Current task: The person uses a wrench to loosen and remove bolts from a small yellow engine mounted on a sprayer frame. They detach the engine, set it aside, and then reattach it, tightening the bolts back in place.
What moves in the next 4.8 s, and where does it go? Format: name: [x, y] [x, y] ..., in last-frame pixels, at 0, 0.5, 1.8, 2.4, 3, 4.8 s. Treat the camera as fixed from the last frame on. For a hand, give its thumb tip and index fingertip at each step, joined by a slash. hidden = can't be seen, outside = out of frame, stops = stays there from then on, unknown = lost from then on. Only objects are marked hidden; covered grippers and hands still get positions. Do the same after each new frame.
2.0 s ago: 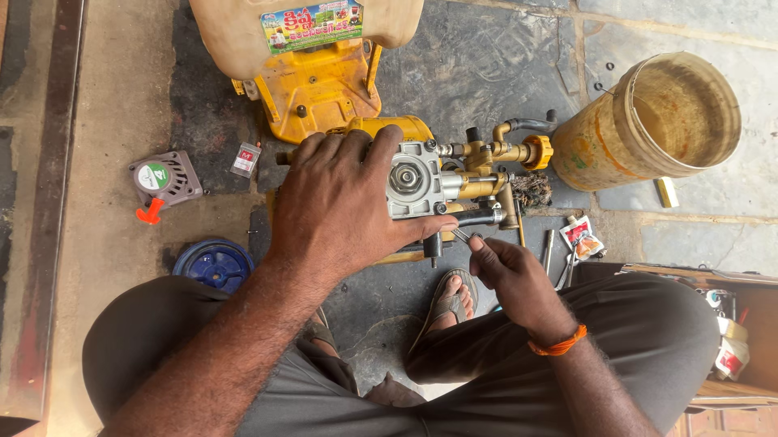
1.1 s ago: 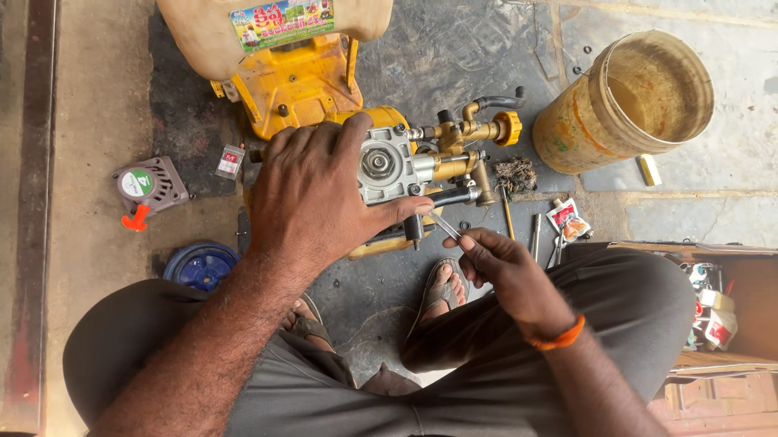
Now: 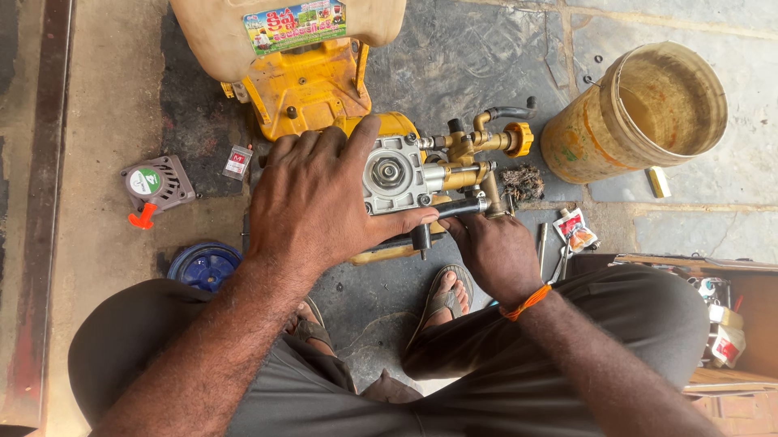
silver wrench: hidden hidden [430, 272] [419, 202] [400, 203] hidden
yellow engine with metal pump: [389, 183] [389, 184] [405, 177] [383, 142] [393, 140] [349, 147]
left hand: [429, 225]/[367, 118] [431, 230]/[366, 128] [447, 207]/[379, 123] [421, 133]/[329, 67] [428, 131]/[333, 65] unknown
right hand: [445, 225]/[466, 233] [438, 224]/[454, 235] [446, 286]/[422, 285] [440, 210]/[423, 219] [407, 220]/[393, 219] [375, 106]/[363, 74]

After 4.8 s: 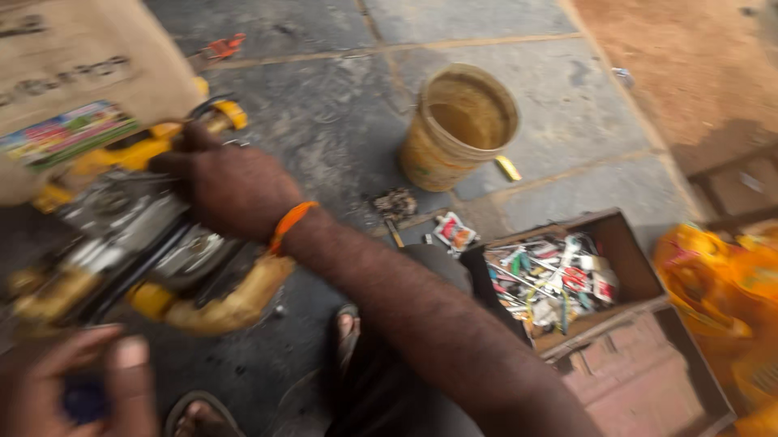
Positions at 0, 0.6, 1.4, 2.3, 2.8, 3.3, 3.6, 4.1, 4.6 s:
silver wrench: hidden [188, 155] [193, 158] [194, 165] [189, 167] [187, 180] [197, 177] [201, 179] [205, 176]
yellow engine with metal pump: [164, 237] [176, 228] [183, 224] [182, 229] [176, 224] [177, 238] [187, 231] [196, 232] [182, 244]
right hand: [178, 190]/[156, 164] [210, 163]/[183, 147] [222, 167]/[185, 148] [215, 173]/[181, 154] [212, 176]/[180, 154] [214, 191]/[182, 162] [221, 191]/[190, 162] stops

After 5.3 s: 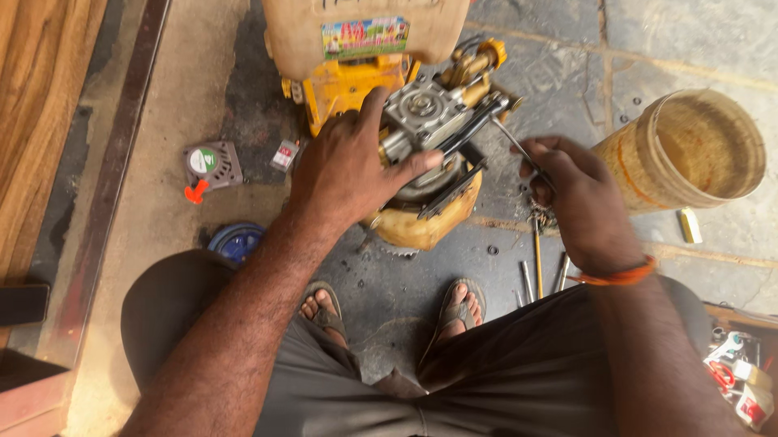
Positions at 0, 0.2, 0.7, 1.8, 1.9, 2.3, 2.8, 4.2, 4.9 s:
silver wrench: [518, 147] [481, 211] [454, 196] [458, 192] [464, 190] [458, 192] [459, 192] hidden [435, 206]
left hand: [435, 164]/[378, 84] [435, 152]/[380, 85] [428, 151]/[373, 85] [442, 149]/[389, 76] stops
right hand: [526, 153]/[514, 151] [498, 220]/[485, 209] [468, 201]/[464, 204] [478, 189]/[477, 198] [483, 186]/[481, 196] [481, 187]/[478, 198] [481, 183]/[478, 194] [359, 227]/[368, 223] [440, 219]/[438, 226]

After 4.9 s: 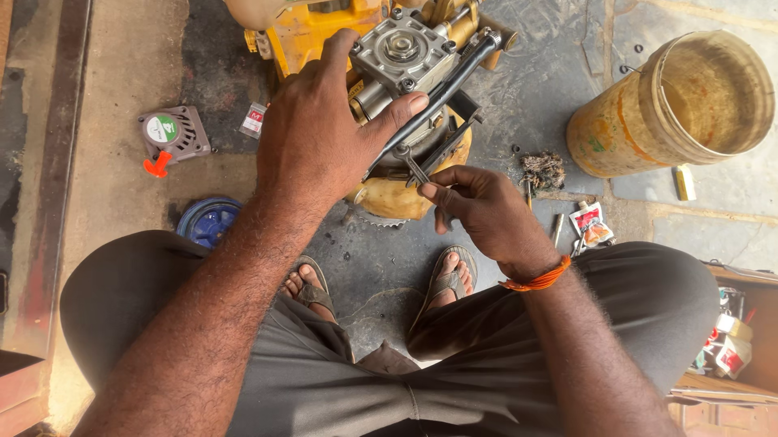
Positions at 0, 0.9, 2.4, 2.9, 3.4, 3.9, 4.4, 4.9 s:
silver wrench: [419, 175] [405, 166] [378, 3] outside [385, 20] [383, 14] [379, 4] [386, 2]
yellow engine with metal pump: [401, 109] [404, 106] [383, 103] [393, 110] [361, 101] [361, 100] [361, 97] [362, 93]
left hand: [418, 107]/[345, 33] [420, 113]/[342, 38] [308, 97]/[279, 65] [381, 177]/[376, 174] [374, 149]/[362, 163] [374, 149]/[361, 163] [375, 149]/[363, 164] [381, 153]/[372, 162]
right hand: [425, 189]/[423, 196] [402, 184]/[407, 192] [395, 45]/[405, 21] [419, 25]/[433, 30] [383, 46]/[389, 48] [384, 42]/[389, 51] [386, 42]/[391, 56] [394, 38]/[400, 44]

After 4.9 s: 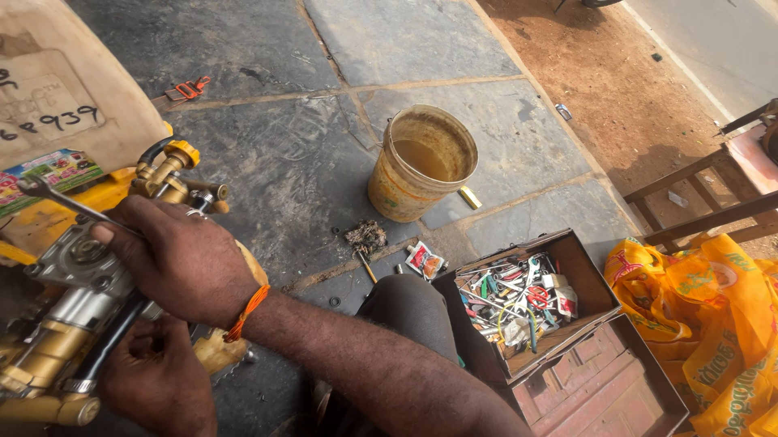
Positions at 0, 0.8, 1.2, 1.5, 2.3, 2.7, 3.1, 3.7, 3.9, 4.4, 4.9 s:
silver wrench: [80, 209] [119, 195] [127, 191] [123, 200] [256, 317] [226, 311] [227, 312] [227, 313] [227, 317] [216, 333] [205, 349]
yellow engine with metal pump: [112, 282] [153, 282] [156, 276] [134, 294] [149, 283] stops
left hand: [177, 315]/[172, 328] [204, 302]/[196, 310] [189, 315]/[185, 322] outside/[2, 378] [159, 302]/[46, 262] [142, 296]/[53, 262] [139, 288]/[61, 257] [138, 289]/[65, 258] [135, 288]/[64, 259] [128, 283]/[70, 260] [132, 291]/[74, 264]
right hand: [102, 236]/[124, 230] [136, 219]/[168, 220] [143, 217]/[174, 218] [144, 227]/[170, 223] [283, 325]/[272, 335] [244, 315]/[231, 332] [163, 366]/[134, 364] [245, 318]/[233, 341] [243, 317]/[231, 342] [189, 351]/[178, 357] [231, 362]/[217, 380]

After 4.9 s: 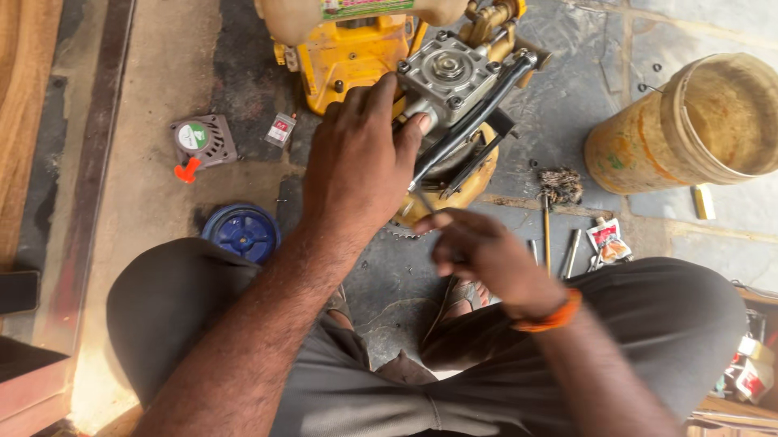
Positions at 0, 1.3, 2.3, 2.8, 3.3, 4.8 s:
silver wrench: [427, 204] hidden [460, 186] [470, 181] hidden [434, 183]
yellow engine with metal pump: [433, 121] [435, 120] [439, 118] [442, 117] [446, 110] [442, 115]
left hand: [418, 122]/[385, 78] [427, 120]/[391, 79] [423, 120]/[389, 81] [440, 116]/[404, 81] [444, 114]/[408, 80] [435, 119]/[388, 70]
right hand: [444, 226]/[422, 234] [409, 243]/[393, 238] [477, 197]/[456, 209] [486, 193]/[466, 204] [405, 241]/[405, 226] [431, 202]/[405, 215]

